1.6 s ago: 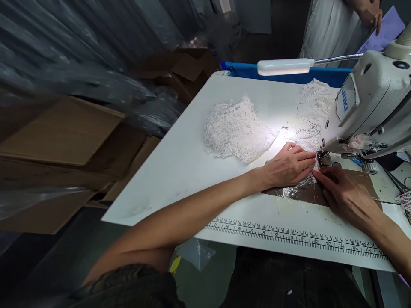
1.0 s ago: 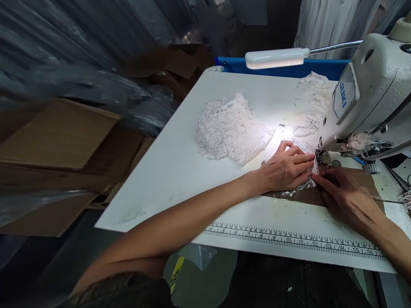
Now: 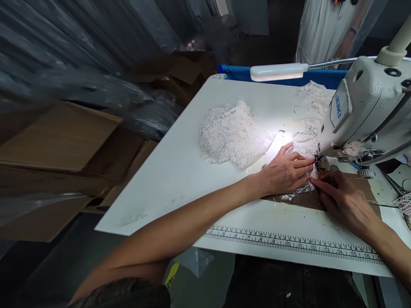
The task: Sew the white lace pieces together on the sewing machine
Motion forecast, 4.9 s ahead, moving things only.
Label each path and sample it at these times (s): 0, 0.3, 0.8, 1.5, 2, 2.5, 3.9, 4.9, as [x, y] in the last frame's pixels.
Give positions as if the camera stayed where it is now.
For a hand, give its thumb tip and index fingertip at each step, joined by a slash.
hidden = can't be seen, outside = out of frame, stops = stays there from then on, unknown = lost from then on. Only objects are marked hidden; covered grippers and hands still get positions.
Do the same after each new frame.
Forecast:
white lace piece: [306, 166] [306, 164] [305, 164] [306, 164] [306, 164] [305, 159] [309, 148] [307, 148]
right hand: [325, 189]/[312, 181] [324, 189]/[311, 180] [321, 189]/[310, 182] [324, 189]/[312, 184] [324, 189]/[312, 181] [324, 189]/[313, 180] [338, 171]/[327, 168] [328, 180]/[317, 170]

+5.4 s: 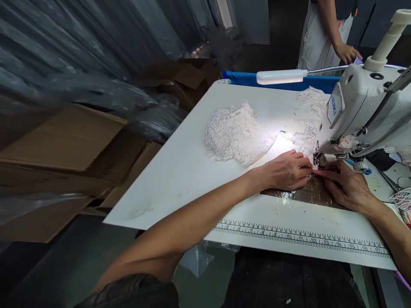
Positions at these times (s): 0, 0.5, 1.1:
left hand: [310, 175]/[306, 175] [309, 176]/[307, 170] [309, 175]/[310, 164]

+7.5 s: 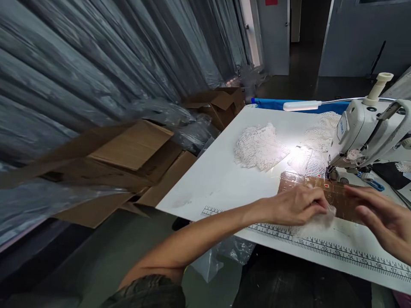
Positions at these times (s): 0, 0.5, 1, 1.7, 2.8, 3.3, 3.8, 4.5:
white lace piece: [313, 221] [323, 193] [316, 195] [313, 203] [315, 208] [305, 189] [308, 184] [318, 180]
left hand: [323, 206]/[322, 209] [319, 165]/[309, 168] [317, 161]/[305, 166] [307, 204]/[305, 197] [329, 194]/[323, 191] [322, 175]/[315, 170] [325, 161]/[323, 161] [318, 181]/[318, 186]
right hand: [359, 214]/[346, 197] [344, 198]/[338, 180] outside [347, 193]/[333, 191] [327, 195]/[326, 201] [324, 189]/[326, 185] [331, 187]/[323, 182] [339, 196]/[325, 192]

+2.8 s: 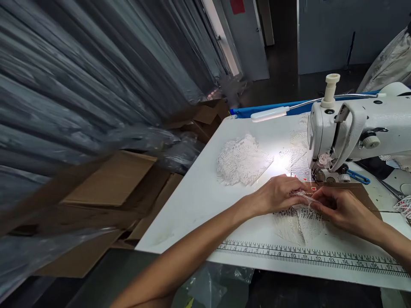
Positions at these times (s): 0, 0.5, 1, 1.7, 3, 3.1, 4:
white lace piece: [300, 218] [291, 196] [293, 190] [301, 185] [303, 192] [302, 192] [302, 196]
left hand: [311, 201]/[307, 198] [306, 179]/[299, 174] [306, 163]/[305, 163] [300, 187]/[302, 192] [307, 201]/[306, 201] [306, 204]/[305, 205] [306, 207]/[304, 206]
right hand: [309, 203]/[311, 207] [309, 194]/[311, 188] [314, 191]/[308, 186] [323, 199]/[311, 196] [346, 176]/[343, 171] [346, 177]/[344, 172] [322, 201]/[311, 194]

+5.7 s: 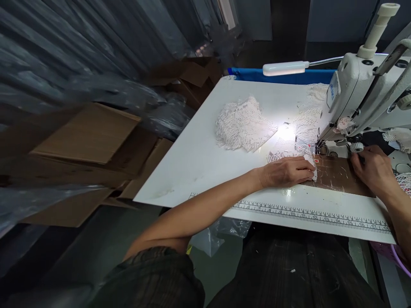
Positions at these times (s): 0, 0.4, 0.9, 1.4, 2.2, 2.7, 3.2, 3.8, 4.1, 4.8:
blue thread snips: hidden [335, 166] [319, 164] [316, 164] [359, 158] stops
left hand: [311, 178]/[311, 177] [310, 167]/[309, 154] [308, 164]/[307, 147] [311, 164]/[307, 146] [312, 174]/[307, 173] [306, 174]/[307, 177] [305, 177]/[304, 178] [306, 182]/[305, 180] [309, 169]/[305, 161] [309, 172]/[308, 160]
right hand: [349, 152]/[351, 163] [331, 166]/[331, 169] [315, 162]/[317, 167] [311, 160]/[314, 168] [321, 169]/[309, 164] [321, 169]/[311, 162] [320, 170]/[309, 163] [323, 179]/[309, 176] stops

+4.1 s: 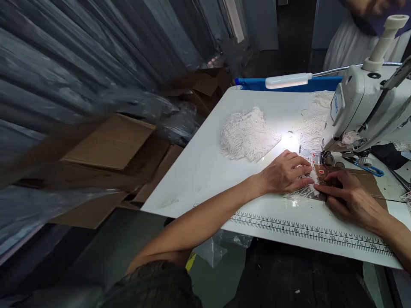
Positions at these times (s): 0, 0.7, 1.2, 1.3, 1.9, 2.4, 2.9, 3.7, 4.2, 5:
white lace piece: [303, 177] [306, 176] [311, 164] [311, 163] [311, 163] [310, 163] [310, 155] [311, 148] [314, 147] [314, 150]
left hand: [314, 183]/[310, 173] [314, 185]/[313, 172] [317, 172]/[316, 164] [317, 170]/[315, 162] [314, 171]/[318, 162] [315, 170]/[319, 162] [315, 170]/[315, 168] [318, 160]/[316, 156] [318, 159]/[316, 162] [318, 166]/[315, 170]
right hand: [328, 193]/[313, 188] [328, 193]/[314, 187] [330, 183]/[316, 175] [330, 181]/[317, 174] [329, 181]/[316, 172] [329, 181]/[316, 173] [329, 182]/[316, 174] [338, 172]/[329, 161] [340, 169]/[335, 170] [338, 172]/[325, 165]

